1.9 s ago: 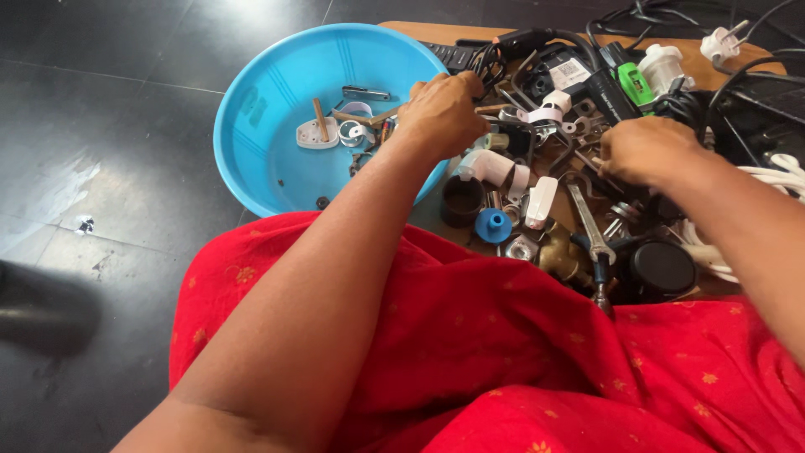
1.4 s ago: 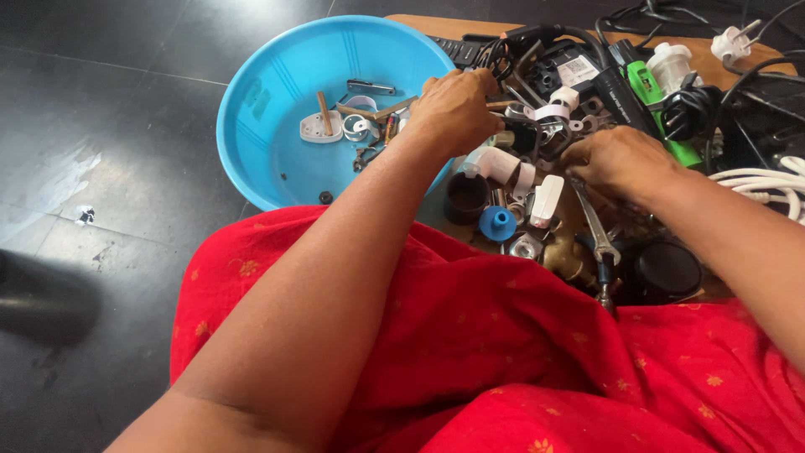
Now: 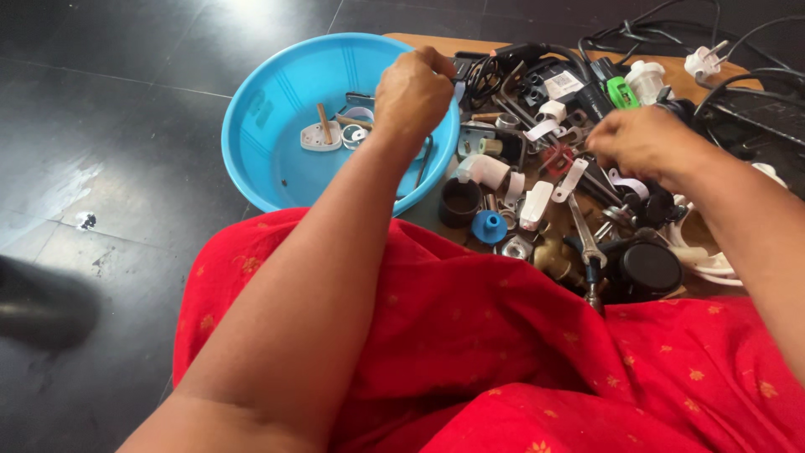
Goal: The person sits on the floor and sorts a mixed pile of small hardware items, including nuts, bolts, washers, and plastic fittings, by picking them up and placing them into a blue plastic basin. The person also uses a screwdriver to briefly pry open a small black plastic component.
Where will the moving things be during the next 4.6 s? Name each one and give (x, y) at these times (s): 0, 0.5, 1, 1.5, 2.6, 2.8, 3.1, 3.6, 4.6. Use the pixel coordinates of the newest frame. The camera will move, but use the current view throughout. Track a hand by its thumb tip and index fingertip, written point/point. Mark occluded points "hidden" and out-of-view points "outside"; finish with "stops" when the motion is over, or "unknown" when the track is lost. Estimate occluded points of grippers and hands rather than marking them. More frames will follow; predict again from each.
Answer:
white plastic pipe clamp: (570, 180) (559, 160) (475, 141) (380, 120) (380, 120) (380, 120) (380, 120) (380, 120) hidden
white plastic pipe clamp: (542, 130) (542, 130) (542, 130) (544, 118) (554, 128) (552, 137) (553, 141) (493, 92) hidden
left hand: (445, 86)/(453, 74) (526, 128)/(519, 108) (452, 118)/(411, 50) (493, 139)/(488, 90) (447, 140)/(447, 121) (457, 141)/(457, 121) (463, 139)/(463, 120) (476, 121)/(473, 116) (421, 126)/(399, 106)
right hand: (581, 149)/(581, 144) (563, 139)/(572, 149) (515, 168)/(533, 171) (529, 152)/(547, 154) (537, 147)/(551, 119) (540, 150)/(543, 119) (541, 151)/(553, 138) (520, 96)/(518, 114) (570, 177)/(569, 156)

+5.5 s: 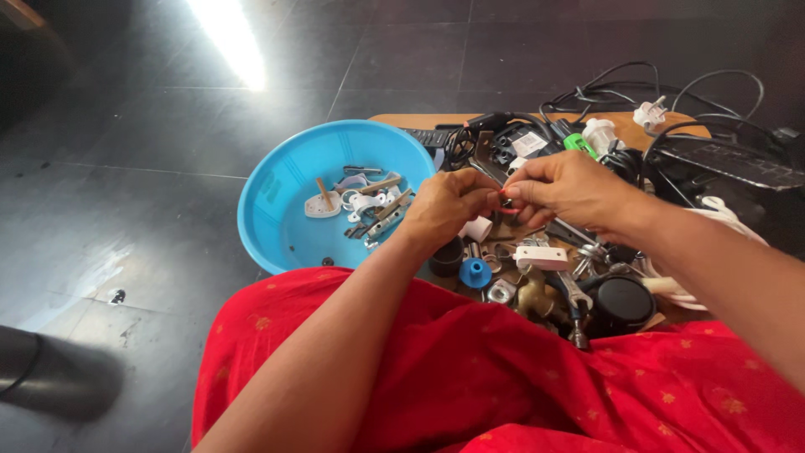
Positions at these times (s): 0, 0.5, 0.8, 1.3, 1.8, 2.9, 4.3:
thin red ring: (502, 193) (407, 161) hidden hidden hidden hidden hidden
left hand: (495, 195)/(495, 191) (399, 161)/(394, 155) (424, 180)/(421, 167) (433, 185)/(434, 173) (448, 189)/(448, 177) (485, 189)/(484, 188) (449, 189)/(444, 175)
right hand: (513, 188)/(508, 199) (555, 222)/(544, 210) (549, 225)/(552, 206) (546, 217)/(550, 213) (559, 221)/(550, 195) (505, 198)/(503, 209) (572, 227)/(575, 225)

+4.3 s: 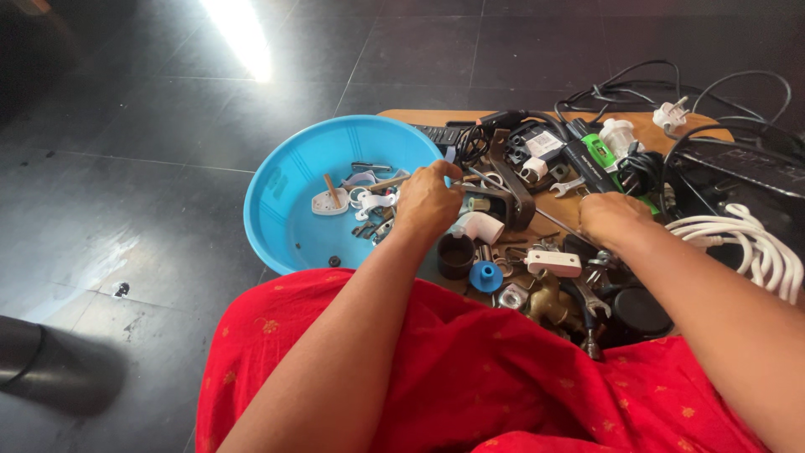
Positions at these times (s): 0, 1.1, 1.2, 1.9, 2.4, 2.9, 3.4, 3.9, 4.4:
steel hex key: hidden hidden hidden (520, 235) (503, 203) (403, 214) hidden hidden hidden
left hand: (461, 189)/(457, 175) (467, 195)/(460, 178) (467, 196)/(461, 178) (511, 213)/(503, 176) (505, 205)/(494, 201) (383, 188)/(370, 179) (410, 209)/(403, 197) (435, 210)/(433, 194) (463, 200)/(459, 179)
right hand: (585, 231)/(588, 228) (583, 207)/(580, 205) (591, 209)/(589, 198) (518, 200)/(509, 200) (523, 201)/(513, 206) (591, 230)/(592, 218) (580, 225)/(574, 225) (526, 263)/(518, 241) (524, 233)/(524, 218)

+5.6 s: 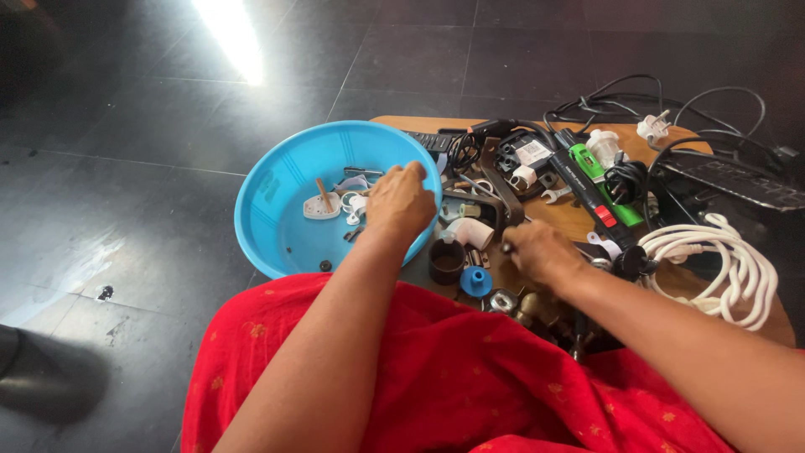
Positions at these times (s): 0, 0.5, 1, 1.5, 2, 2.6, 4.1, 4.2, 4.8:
square chrome tap knob: (503, 302) (503, 302) (503, 302) (503, 302) (503, 302) (503, 302) (503, 302) (503, 302) (510, 272)
short metal ring fitting: (508, 247) (518, 183) (505, 193) (554, 159) (548, 184) hidden hidden hidden hidden
left hand: (425, 192)/(421, 177) (511, 216)/(508, 206) (510, 213)/(511, 209) (426, 169)/(426, 164) (401, 176)/(374, 141) (403, 181)/(407, 154) (502, 194)/(499, 175) (502, 195)/(499, 176) (420, 168)/(413, 140)
right hand: (514, 249)/(509, 243) (512, 194)/(515, 189) (507, 200)/(507, 197) (556, 160)/(554, 163) (555, 165)/(557, 161) (542, 248)/(553, 254) (488, 200)/(498, 208) (499, 180)/(498, 200) (521, 285)/(502, 252)

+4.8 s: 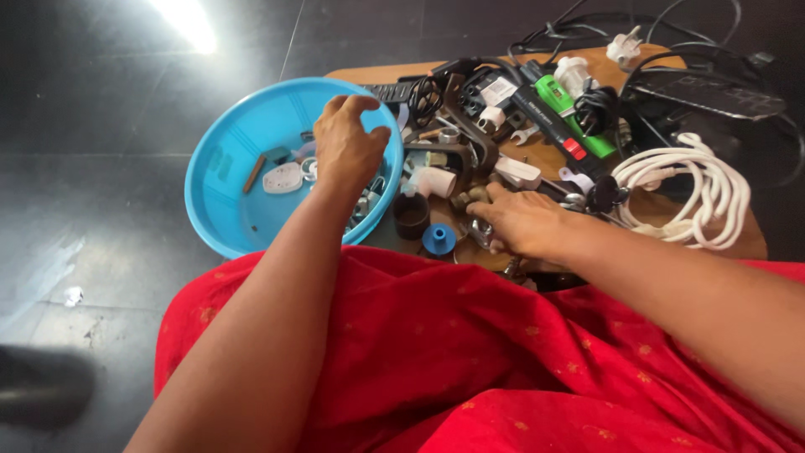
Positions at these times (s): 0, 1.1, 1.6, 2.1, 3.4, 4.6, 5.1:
silver open-ended spanner: (545, 229) (545, 229) (545, 229) (545, 229) (545, 229) (569, 224) (553, 167)
white rectangular plastic switch: (518, 172) (518, 172) (518, 172) (518, 172) (412, 137) (311, 134) (311, 134)
square chrome tap knob: (482, 229) (465, 125) hidden hidden hidden hidden hidden
steel bolt with large washers: (564, 221) (564, 221) (564, 221) (564, 221) (564, 221) hidden (552, 203)
left hand: (382, 134)/(372, 105) (473, 139)/(470, 99) (424, 140)/(415, 112) (470, 126)/(458, 126) (419, 119)/(415, 108) (455, 161)/(445, 140) (464, 176)/(463, 163)
right hand: (498, 242)/(477, 211) (487, 145)/(482, 130) (478, 205)/(472, 190) (495, 154)/(500, 152) (518, 148)/(529, 159) (573, 217)/(595, 202) (570, 192)/(585, 190)

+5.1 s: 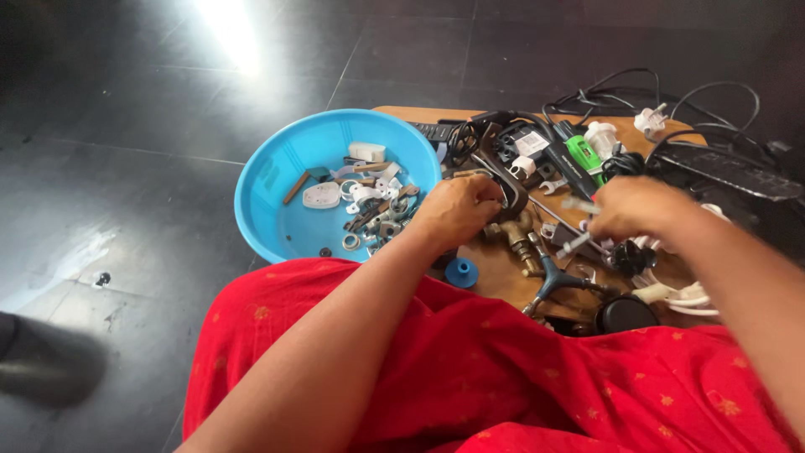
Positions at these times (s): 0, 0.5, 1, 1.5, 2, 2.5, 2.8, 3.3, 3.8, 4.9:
long thin metal rod: (560, 220) hidden hidden hidden (553, 192) (665, 150) (589, 162) (510, 179) (488, 168) (497, 190)
silver open-ended spanner: (581, 206) (544, 172) (582, 195) (554, 211) (566, 184) (590, 162) (613, 142) (604, 193) (596, 232) hidden
steel bolt with large washers: (579, 240) (504, 188) hidden hidden hidden hidden hidden hidden hidden hidden
left hand: (497, 205)/(497, 193) (492, 178)/(499, 169) (395, 157)/(392, 139) (475, 195)/(469, 176) (482, 187)/(479, 170) (482, 173)/(483, 163) (476, 127)/(487, 125) (427, 119)/(434, 129) (422, 113)/(424, 123) (467, 125)/(467, 135)
right hand: (595, 233)/(609, 232) (524, 188)/(518, 186) (551, 166)/(547, 177) (562, 229)/(567, 219) (570, 203)/(583, 198) (694, 166)/(698, 172) (603, 161)/(604, 181) (598, 186)/(597, 189) (552, 193)/(549, 199) (494, 192)/(492, 199)

